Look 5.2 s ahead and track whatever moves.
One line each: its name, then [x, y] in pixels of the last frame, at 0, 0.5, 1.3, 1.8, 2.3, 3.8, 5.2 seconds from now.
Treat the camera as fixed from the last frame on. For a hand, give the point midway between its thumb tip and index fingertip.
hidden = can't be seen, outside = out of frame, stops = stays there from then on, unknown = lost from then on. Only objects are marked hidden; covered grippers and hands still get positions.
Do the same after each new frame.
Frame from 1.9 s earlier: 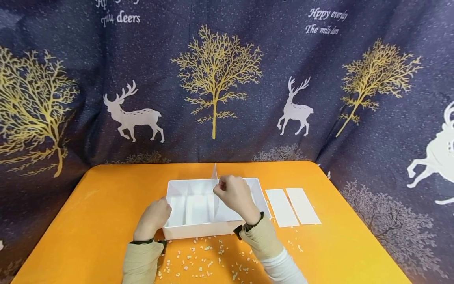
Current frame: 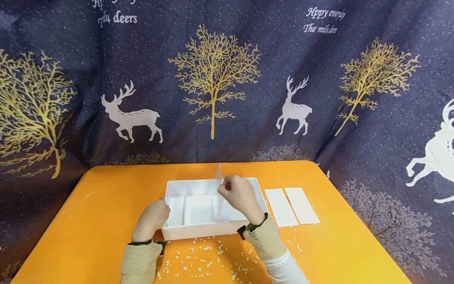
white plastic divider: [220, 192] [222, 191] [226, 190] [228, 190] [230, 190] [238, 190] [243, 190]
right hand: [225, 191] [227, 191] [231, 190] [233, 190] [235, 189] [243, 190] [248, 190]

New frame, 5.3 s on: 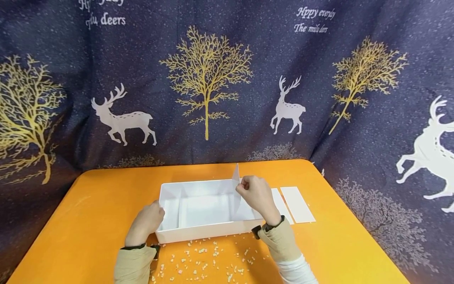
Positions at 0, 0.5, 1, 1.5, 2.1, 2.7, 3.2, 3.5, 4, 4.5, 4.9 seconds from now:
white plastic divider: [238, 191] [240, 191] [242, 191] [244, 191] [245, 191] [247, 191] [249, 191] stops
right hand: [242, 190] [245, 190] [247, 190] [249, 190] [251, 190] [252, 191] [256, 192] [257, 192] stops

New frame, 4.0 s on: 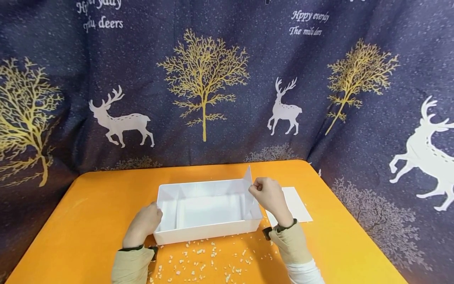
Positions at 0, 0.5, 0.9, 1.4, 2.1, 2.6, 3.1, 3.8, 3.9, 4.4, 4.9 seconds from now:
white plastic divider: [249, 191] [250, 190] [250, 191] [251, 191] [256, 190] [258, 191] [260, 192] [266, 191] [266, 191] [271, 191] [276, 191]
right hand: [255, 192] [257, 192] [257, 192] [259, 191] [263, 191] [265, 192] [269, 192] [273, 192] [274, 193] [278, 192] [283, 192]

